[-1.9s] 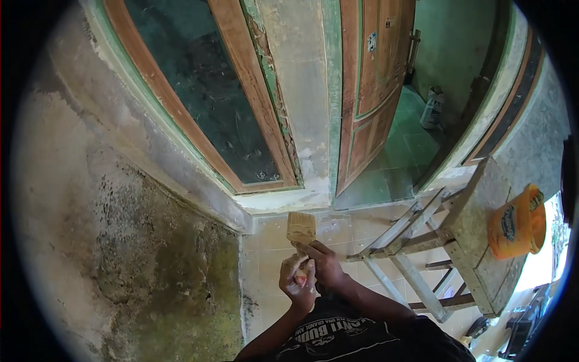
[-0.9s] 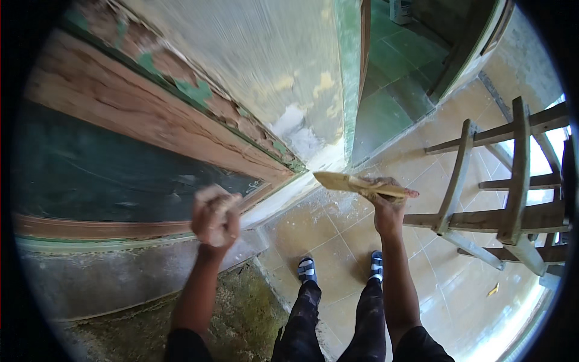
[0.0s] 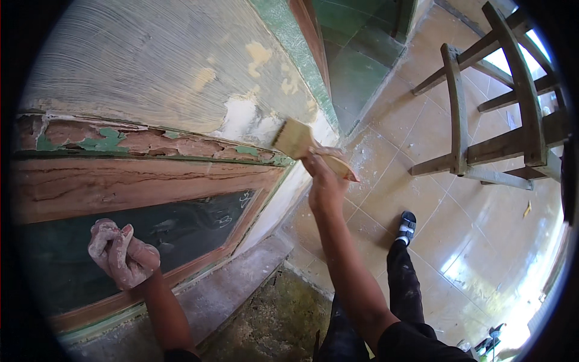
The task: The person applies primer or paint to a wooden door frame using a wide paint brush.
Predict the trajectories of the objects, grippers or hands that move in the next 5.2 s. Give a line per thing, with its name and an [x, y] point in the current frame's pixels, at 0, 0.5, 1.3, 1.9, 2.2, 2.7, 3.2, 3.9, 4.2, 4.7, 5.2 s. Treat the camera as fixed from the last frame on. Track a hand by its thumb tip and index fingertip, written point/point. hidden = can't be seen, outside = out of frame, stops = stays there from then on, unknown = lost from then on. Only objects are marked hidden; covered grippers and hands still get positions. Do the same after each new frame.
wide wooden-handled paint brush: [310, 149] [325, 153] [284, 157] [302, 156] [280, 151] [304, 148] [322, 154] [328, 148] [335, 151] [300, 157] [294, 156]
left hand: [120, 241]/[122, 228] [126, 244]/[126, 224] [122, 240]/[120, 221] [124, 236]/[125, 218] [122, 233]/[126, 218] [125, 235]/[126, 218] [125, 233]/[127, 216] [115, 235]/[117, 218] [125, 236]/[123, 216] stops
right hand: [313, 156]/[321, 153] [328, 160]/[335, 159] [295, 170]/[309, 166] [309, 167]/[318, 165] [282, 165]/[295, 160] [308, 160]/[322, 162] [329, 163]/[335, 163] [330, 155]/[334, 153] [336, 158]/[341, 156] [298, 165]/[307, 165] [300, 171]/[313, 167]

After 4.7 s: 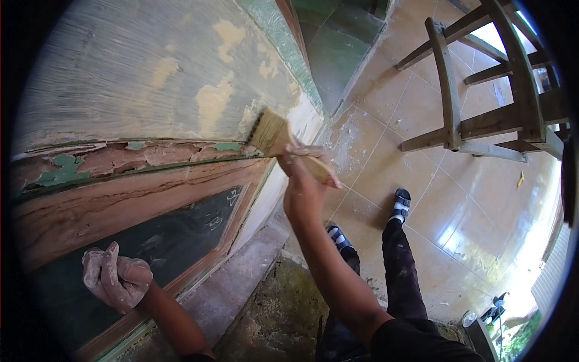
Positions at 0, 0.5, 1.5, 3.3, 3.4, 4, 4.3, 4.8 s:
wide wooden-handled paint brush: [288, 145] [282, 147] [301, 139] [261, 54] [188, 17] [321, 126] outside hidden
left hand: [110, 266]/[104, 244] [106, 267]/[105, 245] [123, 247]/[126, 236] [285, 308]/[286, 309] [282, 313]/[281, 313] [264, 324]/[265, 325] [262, 329]/[263, 330] [264, 322]/[264, 322]
right hand: [287, 154]/[297, 152] [291, 163]/[305, 157] [306, 144]/[312, 141] [266, 70]/[274, 70] [165, 49]/[184, 47] [323, 118]/[333, 115] outside unknown

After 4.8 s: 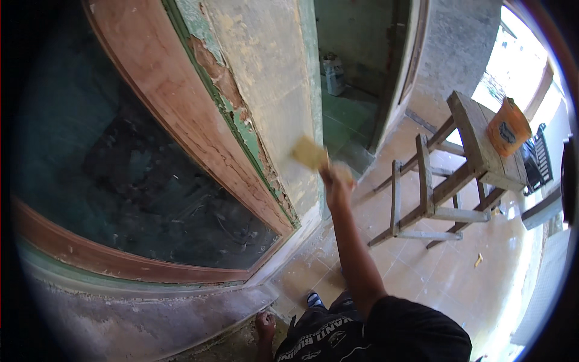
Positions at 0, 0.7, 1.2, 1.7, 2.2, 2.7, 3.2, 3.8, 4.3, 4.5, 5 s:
wide wooden-handled paint brush: [321, 161] outside [321, 99] outside outside [308, 138] outside [295, 28] [298, 12] [309, 14] [322, 12]
left hand: [272, 315]/[272, 316] [299, 327]/[298, 328] [311, 323]/[311, 322] [309, 320]/[309, 319] [315, 311]/[315, 310] [309, 307]/[309, 307] [302, 304]/[302, 304] [289, 272]/[285, 270] [185, 205]/[184, 194] [178, 184]/[178, 174] [182, 184]/[183, 176]
right hand: [332, 171]/[336, 169] [307, 3]/outside [333, 104]/[334, 99] outside outside [325, 143]/[317, 142] outside [307, 35]/[305, 28] [326, 19]/[335, 12] [330, 26]/[339, 17] [342, 22]/[355, 13]

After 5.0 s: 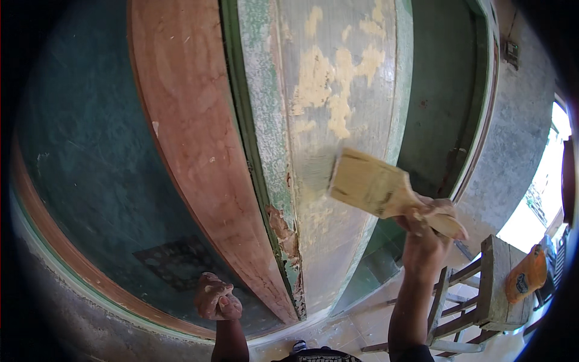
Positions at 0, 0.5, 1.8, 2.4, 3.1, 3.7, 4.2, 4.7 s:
wide wooden-handled paint brush: [396, 195] [391, 200] [423, 159] [350, 278] [376, 199] [409, 138] [365, 224] [365, 250]
left hand: [224, 298]/[225, 288] [227, 295]/[231, 286] [230, 297]/[233, 286] [229, 303]/[232, 293] [229, 305]/[232, 295] [231, 304]/[235, 293] [233, 302]/[236, 291] [236, 303]/[238, 289]
right hand: [410, 216]/[424, 206] [408, 216]/[422, 207] [429, 194]/[452, 191] [366, 311]/[363, 305] [420, 288]/[390, 247] [466, 229]/[439, 196] [435, 273]/[389, 251] [407, 303]/[376, 267]

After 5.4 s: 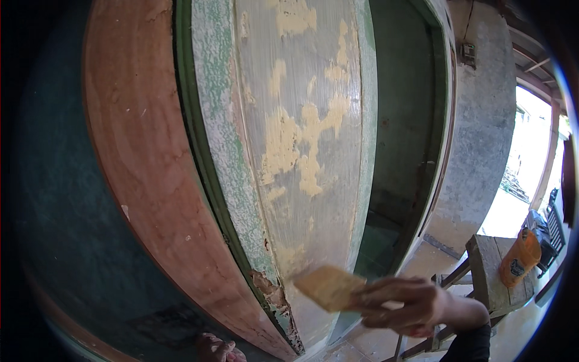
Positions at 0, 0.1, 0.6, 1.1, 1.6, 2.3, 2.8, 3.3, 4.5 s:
wide wooden-handled paint brush: [353, 293] [368, 220] [366, 288] [352, 303] outside outside outside outside [478, 308]
left hand: [231, 356]/[228, 343] [224, 354]/[224, 343] [228, 346]/[227, 338] outside/[250, 358] outside outside outside outside [480, 316]/[477, 322]
right hand: [374, 328]/[370, 319] [400, 297]/[378, 271] [405, 324]/[382, 314] [369, 328]/[355, 320] outside outside outside unknown

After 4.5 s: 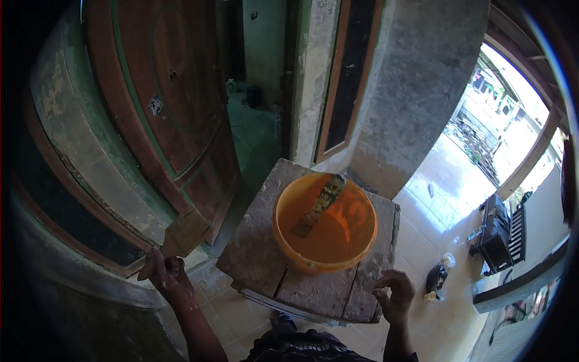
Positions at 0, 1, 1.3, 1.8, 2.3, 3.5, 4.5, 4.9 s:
wide wooden-handled paint brush: [173, 246] [315, 207] [318, 206] [321, 201] [279, 207] [211, 359] outside [152, 324]
left hand: [154, 251]/[160, 260] [331, 214]/[324, 215] [326, 214]/[321, 213] [328, 212]/[320, 217] [253, 166]/[247, 183] outside outside [154, 361]/[140, 343]
right hand: [371, 290]/[383, 274] [353, 273]/[370, 223] [354, 273]/[370, 226] [355, 271]/[369, 228] [350, 272]/[365, 222] [357, 312]/[360, 292] outside [153, 327]/[150, 321]

